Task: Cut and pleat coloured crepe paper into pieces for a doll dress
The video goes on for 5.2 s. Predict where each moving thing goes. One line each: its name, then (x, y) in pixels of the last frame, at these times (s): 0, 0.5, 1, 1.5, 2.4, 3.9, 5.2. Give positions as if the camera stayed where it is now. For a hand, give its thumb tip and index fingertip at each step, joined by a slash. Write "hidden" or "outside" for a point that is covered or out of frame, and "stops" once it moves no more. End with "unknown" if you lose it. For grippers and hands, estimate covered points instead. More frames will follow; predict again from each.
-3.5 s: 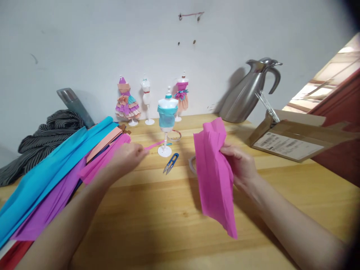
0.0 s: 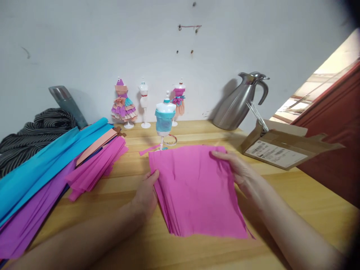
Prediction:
large pink crepe paper sheet: (197, 191) (190, 197) (190, 203) (187, 210) (184, 214) (184, 226) (205, 212)
white tape roll: (196, 171) (196, 171) (196, 171) (196, 171) (196, 171) (196, 171) (180, 180)
left hand: (162, 169)/(165, 168) (167, 173)/(169, 171) (171, 181)/(173, 174) (171, 176)/(173, 173) (169, 172)/(170, 171) (181, 192)/(172, 163) (177, 187)/(177, 189)
right hand: (207, 157)/(204, 150) (204, 152)/(203, 155) (195, 162)/(196, 161) (190, 174)/(186, 166) (187, 180)/(180, 170) (176, 193)/(178, 191) (196, 181)/(192, 174)

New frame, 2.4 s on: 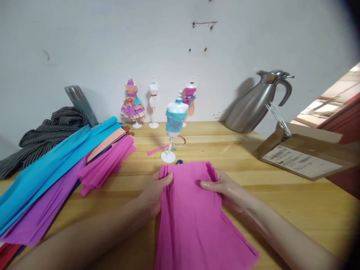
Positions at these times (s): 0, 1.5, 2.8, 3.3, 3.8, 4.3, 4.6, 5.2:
large pink crepe paper sheet: (194, 219) (194, 233) (218, 220) (212, 232) (208, 234) (207, 235) (202, 226) (206, 226)
white tape roll: (208, 175) (208, 175) (190, 182) (184, 173) (179, 170) (183, 176) (194, 181) (193, 182)
left hand: (178, 174)/(179, 172) (191, 196)/(182, 165) (186, 190)/(187, 192) (185, 184)/(185, 189) (186, 189)/(186, 170) (190, 194)/(191, 172) (192, 192)/(196, 186) (193, 195)/(195, 192)
right hand: (198, 184)/(190, 173) (187, 197)/(188, 194) (209, 186)/(204, 178) (199, 182)/(197, 187) (192, 190)/(196, 196) (191, 197)/(197, 195) (194, 190)/(199, 188) (201, 182)/(204, 187)

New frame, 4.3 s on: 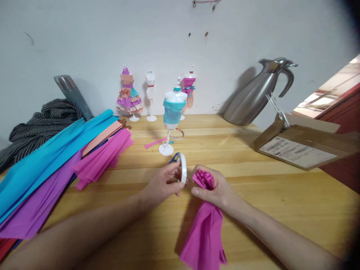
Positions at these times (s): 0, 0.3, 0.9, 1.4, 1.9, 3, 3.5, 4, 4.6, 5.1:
large pink crepe paper sheet: (205, 225) (200, 216) (203, 216) (210, 210) (211, 213) (207, 196) (207, 194) (209, 190) (204, 215) (206, 221)
white tape roll: (181, 169) (191, 173) (190, 173) (191, 173) (188, 172) (188, 167) (190, 167) (185, 166) stops
left hand: (188, 185)/(189, 164) (190, 184)/(194, 178) (191, 187)/(192, 183) (186, 181)/(189, 176) (171, 161)/(183, 166) (180, 180)/(184, 184) (182, 179)/(183, 183) (180, 168)/(181, 178) (178, 163)/(180, 174) (175, 161)/(180, 174)
right hand: (188, 189)/(195, 186) (192, 181)/(197, 180) (199, 173)/(202, 179) (209, 162)/(205, 164) (197, 165)/(200, 168) (205, 165)/(205, 164) (208, 160)/(211, 167) (206, 159)/(218, 166) (196, 173)/(203, 183) (203, 167)/(190, 178)

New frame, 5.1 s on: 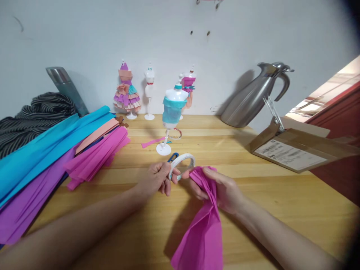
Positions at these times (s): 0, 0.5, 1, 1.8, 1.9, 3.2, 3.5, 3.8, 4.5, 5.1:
large pink crepe paper sheet: (204, 224) (194, 221) (207, 218) (217, 214) (214, 217) (210, 219) (210, 216) (201, 218) (198, 221) (195, 225)
white tape roll: (182, 167) (182, 167) (181, 172) (187, 167) (187, 164) (189, 171) (189, 172) (189, 167) (184, 168) (187, 172)
left hand: (172, 161)/(178, 175) (174, 162)/(180, 177) (175, 165)/(179, 182) (180, 174)/(184, 180) (179, 172)/(182, 180) (186, 181)/(185, 192) (185, 182)/(187, 190) (185, 179)/(184, 186) (179, 173)/(179, 185) (185, 183)/(184, 187)
right hand: (201, 168)/(187, 179) (190, 182)/(188, 184) (196, 181)/(192, 172) (206, 166)/(194, 149) (203, 170)/(192, 148) (204, 165)/(196, 155) (205, 162)/(193, 152) (192, 177)/(195, 147) (193, 179)/(195, 180) (191, 183)/(200, 186)

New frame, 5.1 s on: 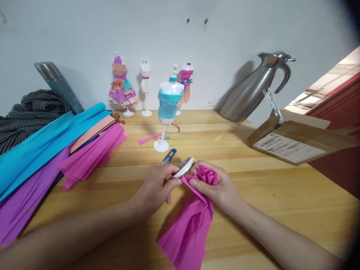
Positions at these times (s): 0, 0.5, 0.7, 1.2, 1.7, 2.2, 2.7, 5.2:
large pink crepe paper sheet: (191, 221) (193, 221) (192, 224) (192, 221) (192, 222) hidden (195, 209) (77, 146)
white tape roll: (183, 168) (184, 168) (184, 168) (185, 165) (180, 159) (177, 152) (162, 148) (132, 157)
stack of turquoise, purple and peach crepe paper: (38, 165) (38, 165) (38, 165) (38, 165) (38, 165) (38, 165) (38, 165) (13, 171)
left hand: (182, 179)/(180, 183) (182, 174)/(174, 183) (180, 173)/(171, 182) (181, 175)/(179, 181) (179, 173)/(179, 177) (178, 170)/(183, 177) (153, 160)/(152, 171) (80, 139)/(86, 131)
right hand: (187, 179)/(197, 182) (188, 181)/(195, 183) (185, 186)/(193, 187) (186, 185)/(195, 187) (186, 183)/(195, 185) (186, 171)/(196, 174) (165, 171)/(184, 179) (112, 126)/(112, 124)

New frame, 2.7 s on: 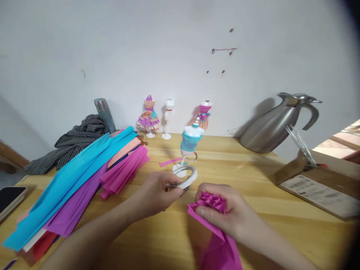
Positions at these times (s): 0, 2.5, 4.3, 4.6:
large pink crepe paper sheet: (217, 238) (114, 162) hidden (99, 161)
white tape roll: (184, 177) (154, 177) stops
navy blue crepe paper strip: (100, 188) (100, 188) (85, 190) (90, 193)
left hand: (179, 190)/(179, 199) (117, 157)/(121, 149) unknown
right hand: (192, 203)/(206, 213) (140, 147)/(140, 145) (137, 152)/(130, 146) (138, 152)/(133, 150)

